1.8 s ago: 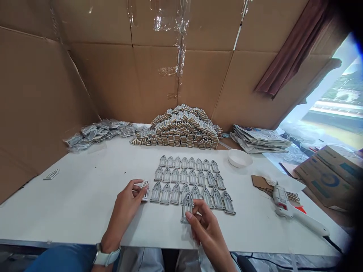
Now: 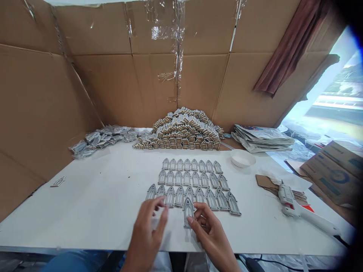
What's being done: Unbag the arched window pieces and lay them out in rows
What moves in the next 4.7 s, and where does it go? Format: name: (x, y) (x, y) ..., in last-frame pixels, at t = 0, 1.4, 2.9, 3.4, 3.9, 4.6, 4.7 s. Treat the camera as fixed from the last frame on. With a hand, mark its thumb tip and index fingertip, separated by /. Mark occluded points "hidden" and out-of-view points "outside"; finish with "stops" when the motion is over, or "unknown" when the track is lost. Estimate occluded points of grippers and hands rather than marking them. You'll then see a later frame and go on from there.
gray arched window piece: (188, 212) (154, 174) stops
small clear plastic bag: hidden hidden hidden (125, 139) (125, 162) (186, 218) (188, 210)
gray arched window piece: hidden hidden hidden hidden (123, 163) (181, 226) (177, 226)
left hand: (165, 209)/(165, 197) (155, 172)/(152, 173) (130, 140)/(127, 141) (129, 137)/(125, 138) (116, 154)/(119, 153) (177, 207)/(181, 204) (176, 207)/(179, 204)

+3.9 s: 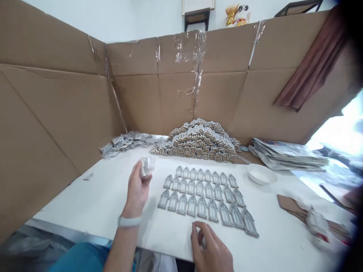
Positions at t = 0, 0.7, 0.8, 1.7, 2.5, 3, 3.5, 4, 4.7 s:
small clear plastic bag: (146, 167) (202, 230) (204, 222) hidden hidden hidden hidden hidden hidden
gray arched window piece: (145, 168) (198, 235) (193, 235) (199, 235) (174, 174) (171, 164) (170, 169) (174, 170) (174, 172)
gray arched window piece: hidden hidden hidden (205, 225) (224, 226) (221, 227) (222, 227) (221, 226) (222, 230)
left hand: (140, 159)/(142, 158) (193, 218)/(196, 216) (192, 217)/(194, 215) (203, 224)/(199, 214) (178, 168)/(173, 169) (173, 167)/(172, 165) (173, 164)/(168, 166) (176, 165)/(172, 168) (224, 248)/(228, 239)

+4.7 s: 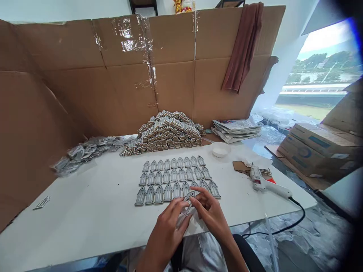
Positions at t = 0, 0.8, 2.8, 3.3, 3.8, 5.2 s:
gray arched window piece: (188, 202) (129, 198) stops
small clear plastic bag: hidden hidden (60, 167) (120, 159) (185, 199) (189, 205)
gray arched window piece: hidden hidden hidden (117, 158) (183, 197) (185, 200)
left hand: (190, 215)/(192, 207) (131, 204)/(133, 197) (55, 162)/(55, 162) (114, 155)/(112, 156) (184, 194)/(182, 191) (185, 200)/(183, 196)
right hand: (193, 198)/(190, 189) (193, 198)/(190, 196) unknown

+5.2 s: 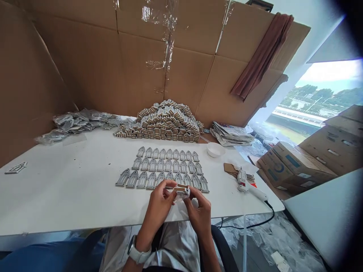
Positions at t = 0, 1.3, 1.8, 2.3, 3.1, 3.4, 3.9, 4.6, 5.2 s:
small clear plastic bag: (181, 193) (235, 222) hidden hidden hidden hidden hidden hidden hidden
gray arched window piece: (178, 188) (148, 180) (155, 188) (160, 192) (155, 186) (154, 187) (150, 185) (118, 156) (126, 161)
gray arched window piece: (178, 192) (150, 183) (156, 191) (161, 207) hidden hidden hidden (160, 206) (159, 210)
left hand: (179, 188)/(176, 184) (148, 181)/(142, 180) (156, 188)/(150, 187) (154, 187)/(154, 191) (154, 186)/(149, 186) (152, 187)/(149, 187) (148, 186)/(144, 188) (124, 156)/(124, 157) (127, 159)/(126, 158)
right hand: (186, 195)/(184, 188) (209, 202)/(204, 197) (189, 195)/(186, 185) unknown

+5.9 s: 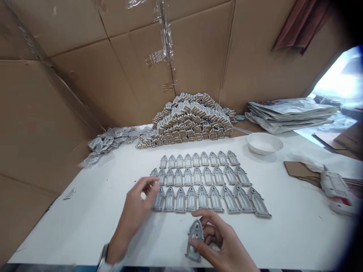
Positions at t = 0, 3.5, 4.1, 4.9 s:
gray arched window piece: (195, 240) (152, 168) stops
small clear plastic bag: hidden (145, 154) (191, 223) (196, 221)
gray arched window piece: hidden (141, 153) (189, 223) (195, 222)
left hand: (159, 185)/(160, 180) (138, 153)/(139, 149) (183, 212)/(184, 202) (193, 221)/(189, 211)

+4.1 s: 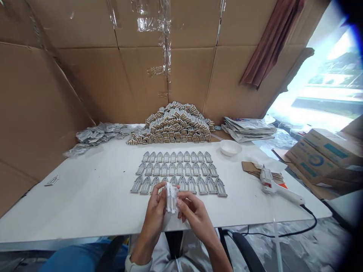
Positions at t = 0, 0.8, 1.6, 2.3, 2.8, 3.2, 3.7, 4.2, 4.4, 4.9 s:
small clear plastic bag: (171, 197) (175, 196) (172, 203) (172, 208) (175, 204) (173, 199) (176, 205) hidden hidden hidden
gray arched window piece: (170, 197) (174, 197) (171, 196) (172, 201) (170, 203) (169, 197) (158, 197) (162, 198) (165, 201) (178, 204)
gray arched window piece: (172, 197) hidden hidden hidden (173, 205) (172, 196) (160, 195) (164, 196) (167, 198) (181, 196)
left hand: (166, 189)/(167, 185) (173, 195)/(170, 191) (162, 190)/(164, 188) (164, 192)/(161, 188) (170, 206)/(172, 201) (165, 202)/(166, 191) (155, 190)/(157, 193) (160, 192)/(161, 196) (164, 192)/(164, 200) (182, 199)/(172, 204)
right hand: (179, 200)/(175, 199) (182, 199)/(183, 187) (179, 205)/(174, 196) (177, 208)/(173, 199) (177, 207)/(178, 202) (178, 201)/(177, 198) (186, 196)/(181, 195) outside/(317, 205) (212, 196)/(206, 188) (188, 201)/(187, 195)

